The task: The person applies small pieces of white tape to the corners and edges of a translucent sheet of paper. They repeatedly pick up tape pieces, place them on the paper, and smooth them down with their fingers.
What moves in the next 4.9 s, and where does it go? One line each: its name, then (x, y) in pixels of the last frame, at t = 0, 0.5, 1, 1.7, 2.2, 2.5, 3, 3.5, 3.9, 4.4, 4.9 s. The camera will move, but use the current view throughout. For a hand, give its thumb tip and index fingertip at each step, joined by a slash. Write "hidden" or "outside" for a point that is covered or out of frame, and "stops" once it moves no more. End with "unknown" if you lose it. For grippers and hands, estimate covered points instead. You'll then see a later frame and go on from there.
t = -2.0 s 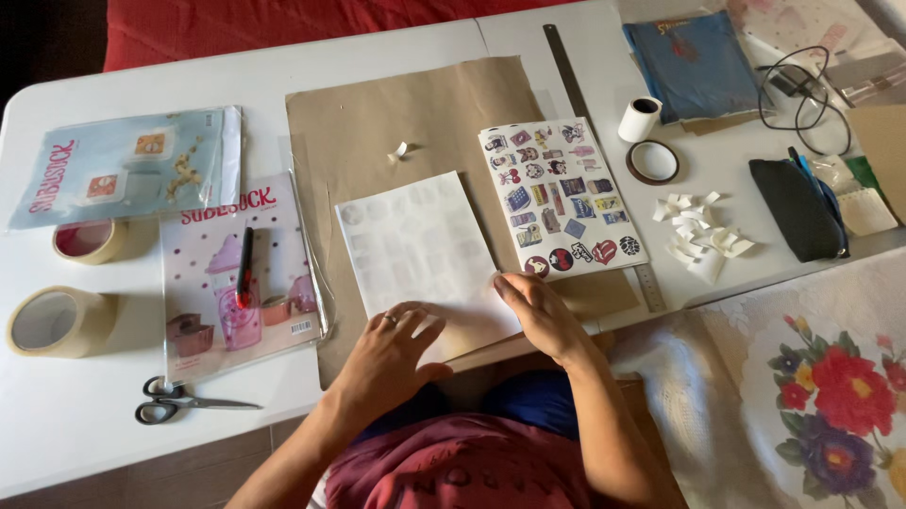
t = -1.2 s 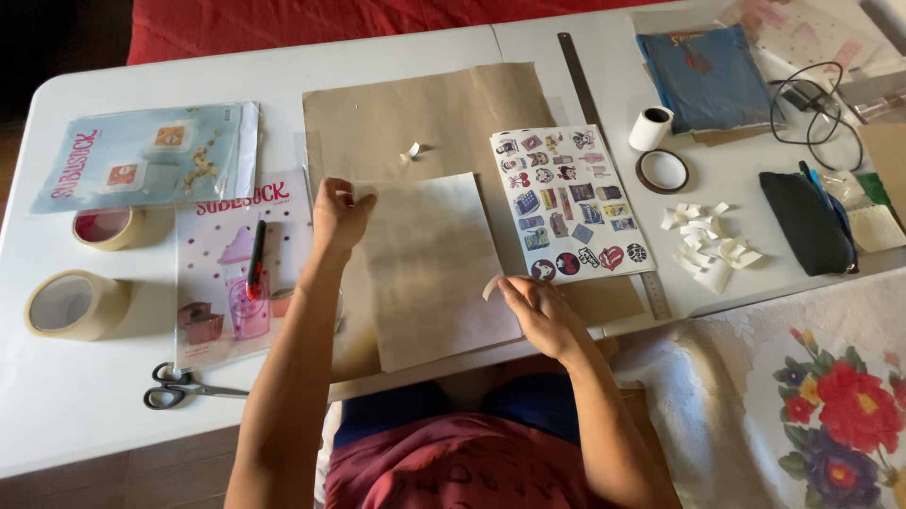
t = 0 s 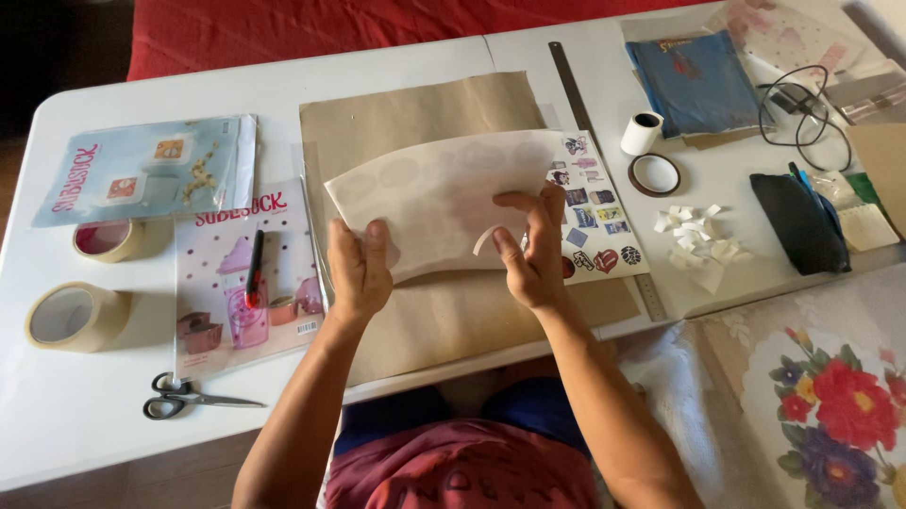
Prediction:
small white tape piece: (484, 239) (495, 235) hidden hidden (492, 145) (489, 147) (500, 160) (503, 156) (504, 155) (507, 165) (504, 170)
left hand: (367, 230)/(368, 232) (400, 234)/(399, 239) (397, 232)/(387, 258) (403, 235)/(400, 250) (403, 233)/(402, 248) (404, 233)/(409, 237) (404, 232)/(409, 239) (405, 230)/(411, 230) (403, 233)/(409, 235) stops
right hand: (496, 233)/(498, 202) (508, 227)/(502, 203) (599, 130)/(605, 88) (525, 125)/(512, 120) (509, 139)/(498, 142) (505, 153)/(498, 146) (500, 172)/(491, 144) (497, 162)/(498, 137) (502, 155)/(501, 142) (507, 155)/(499, 158) (508, 159)/(499, 165)

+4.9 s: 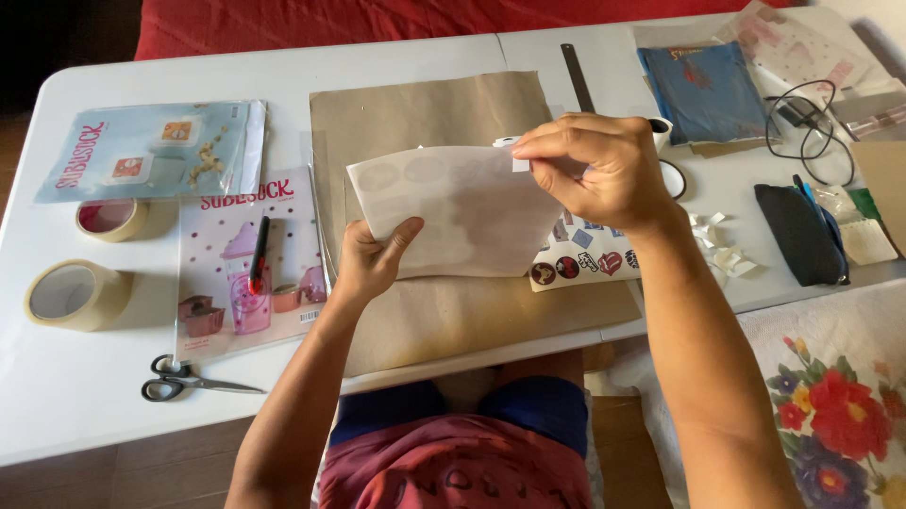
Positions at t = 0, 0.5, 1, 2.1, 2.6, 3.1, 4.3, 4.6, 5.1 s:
translucent white paper sheet: (457, 211) (456, 211) (458, 211) (459, 211) (458, 212) (461, 214) (443, 237) (430, 243) (428, 258)
left hand: (414, 223)/(419, 229) (414, 225)/(416, 224) (380, 170)/(387, 177) (377, 167)/(390, 174) (378, 170)/(392, 175) (381, 171)/(394, 177) (352, 150)/(364, 161) (350, 165)/(353, 182) (361, 183)/(361, 188)
right hand: (526, 154)/(517, 159) (525, 151)/(519, 157) (522, 147)/(516, 156) (517, 146)/(519, 144) (518, 149)/(518, 134) (515, 151)/(515, 150) (535, 140)/(534, 137) (494, 209)/(492, 193) (492, 287)/(497, 246)

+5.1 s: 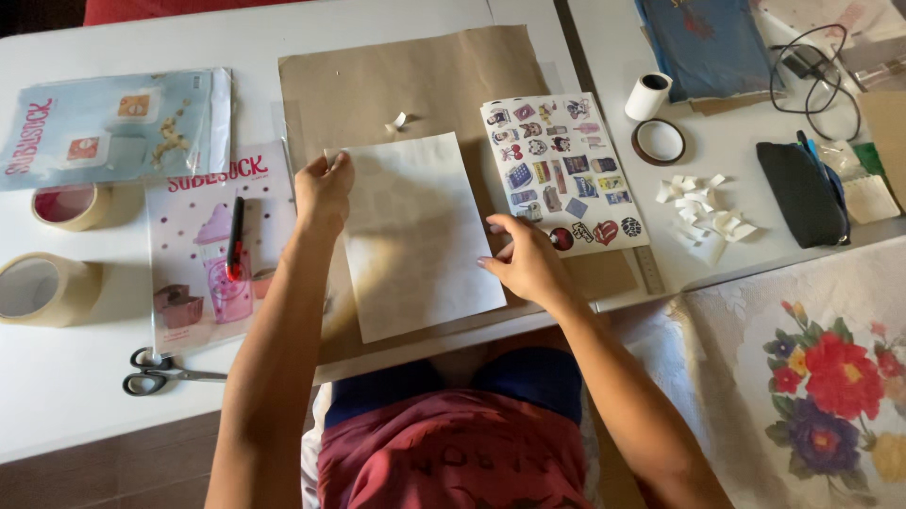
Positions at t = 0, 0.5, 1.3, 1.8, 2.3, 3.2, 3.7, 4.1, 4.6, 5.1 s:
small white tape piece: hidden hidden hidden (666, 189) (663, 170) (488, 227) (490, 220) (492, 235) (495, 239) (539, 207)
left hand: (342, 157)/(343, 163) (345, 158)/(347, 164) (348, 155)/(345, 163) (344, 152)/(338, 162) (359, 156)/(339, 160) (468, 232)/(472, 233) (482, 238)/(489, 243) (485, 239)/(496, 243) (488, 240)/(500, 246) (370, 184)/(378, 187)
right hand: (485, 264)/(489, 221) (485, 313)/(484, 271) (615, 228)/(635, 211) (659, 199)/(670, 180) (661, 179)/(669, 165) (516, 224)/(506, 217) (491, 248)/(496, 231) (498, 248)/(500, 237) (497, 254)/(505, 246) (571, 202)/(564, 197)

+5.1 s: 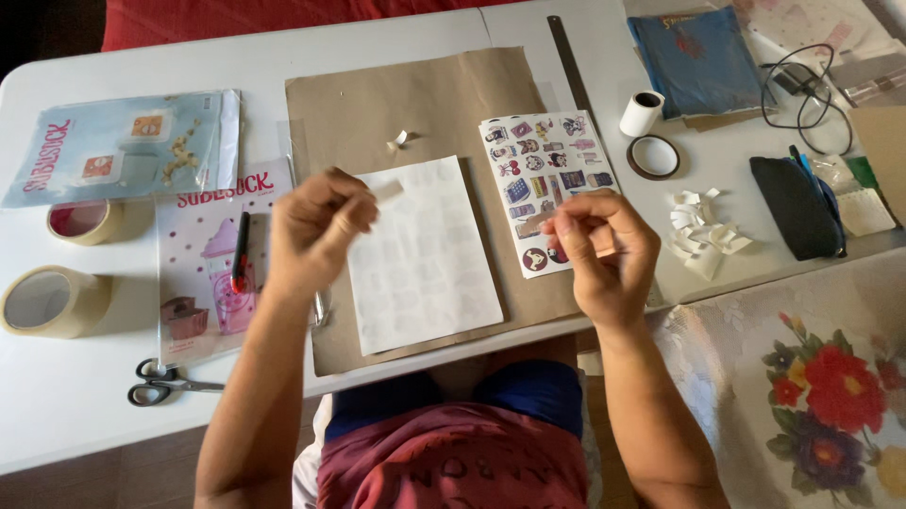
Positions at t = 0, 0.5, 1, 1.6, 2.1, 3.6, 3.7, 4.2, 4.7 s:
small white tape piece: (531, 225) (522, 216) (465, 222) (441, 245) (443, 245) (491, 150) (510, 108) (495, 136) (498, 139)
white tape backing strip: (386, 191) (324, 175) (270, 162) stops
left hand: (368, 202)/(375, 206) (247, 141)/(241, 123) (355, 196)/(328, 199) (362, 183)/(338, 186) (360, 185)/(358, 189) (412, 175)/(404, 182) (426, 178)/(404, 194) (460, 177)/(419, 187) (453, 169)/(411, 178)
right hand: (561, 220)/(554, 215) (540, 212)/(537, 208) (468, 214)/(465, 216) (447, 240)/(456, 242) (450, 237)/(455, 238) (511, 136)/(485, 115) (534, 94)/(508, 80) (509, 123)/(490, 122) (509, 138)/(493, 131)

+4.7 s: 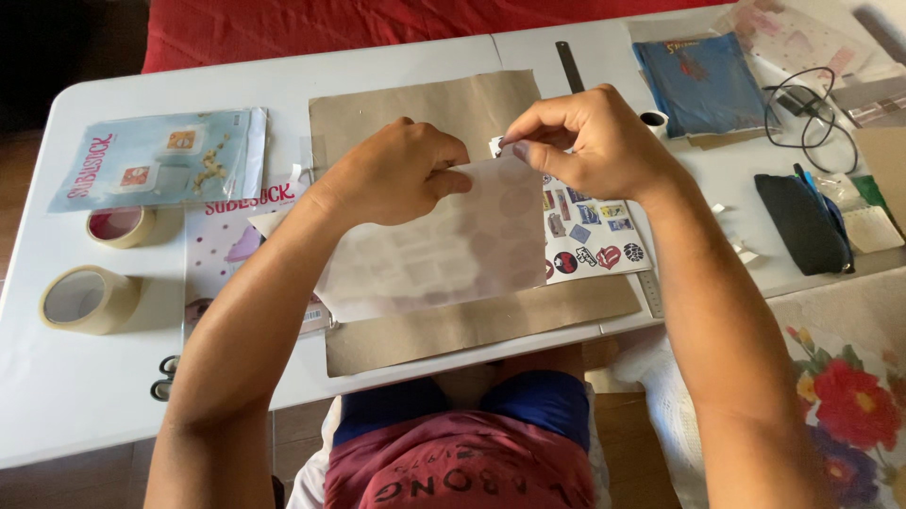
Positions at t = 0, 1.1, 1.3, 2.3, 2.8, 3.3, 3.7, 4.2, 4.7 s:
translucent white paper sheet: (428, 240) (431, 243) (434, 243) (436, 244) (434, 245) (435, 244) (433, 244) (433, 214) (422, 209)
small white tape piece: (507, 151) (517, 162) (521, 166) (526, 164) hidden hidden hidden hidden hidden
left hand: (464, 179)/(425, 187) (474, 184)/(447, 195) (476, 186)/(457, 195) (478, 184)/(475, 185) (477, 187)/(466, 190) (475, 189)/(457, 196) (474, 189)/(443, 203) (405, 162)/(398, 172) (354, 174)/(359, 180)
right hand: (517, 150)/(502, 144) (517, 167)/(510, 152) (522, 166)/(515, 161) (524, 170)/(522, 151) (516, 179)/(515, 161) (510, 184)/(514, 168) (502, 180)/(508, 164) (518, 226)/(521, 208) (502, 201)/(507, 186)

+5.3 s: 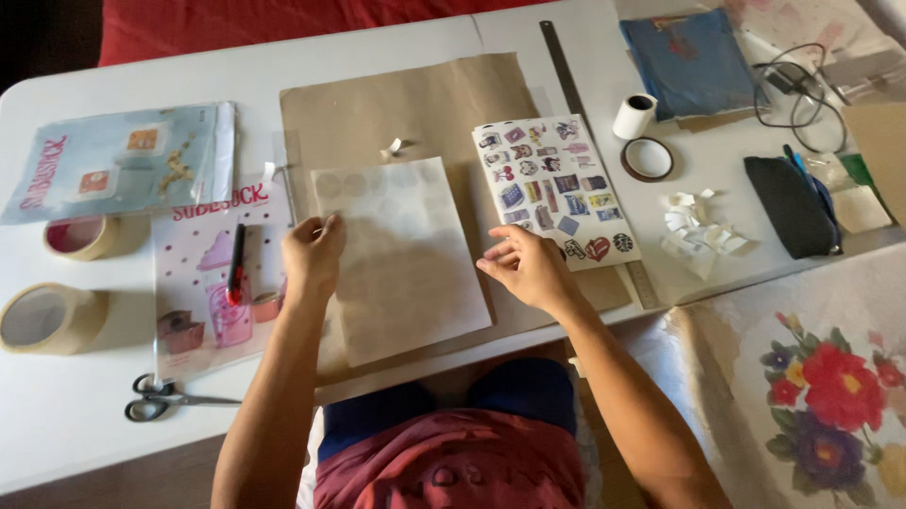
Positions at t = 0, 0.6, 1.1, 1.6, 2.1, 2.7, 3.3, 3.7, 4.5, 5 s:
small white tape piece: hidden hidden (678, 218) (727, 148) (442, 262) (415, 282) (411, 284) (414, 287) (415, 290) (488, 260)
left hand: (333, 222)/(334, 229) (335, 225)/(333, 228) (336, 230)/(332, 232) (341, 232)/(324, 234) (428, 282)/(428, 258) (408, 288)/(418, 291) (401, 288)/(415, 295) (406, 295)/(418, 301) (411, 293)/(417, 299) (403, 289)/(408, 298)
right hand: (483, 267)/(491, 236) (687, 227)/(689, 213) (680, 222)/(679, 216) (725, 148)/(733, 151) (443, 262)/(438, 256) (417, 278)/(416, 274) (415, 290)/(412, 287) (418, 292)/(413, 290) (415, 300)/(415, 293) (506, 252)/(493, 251)

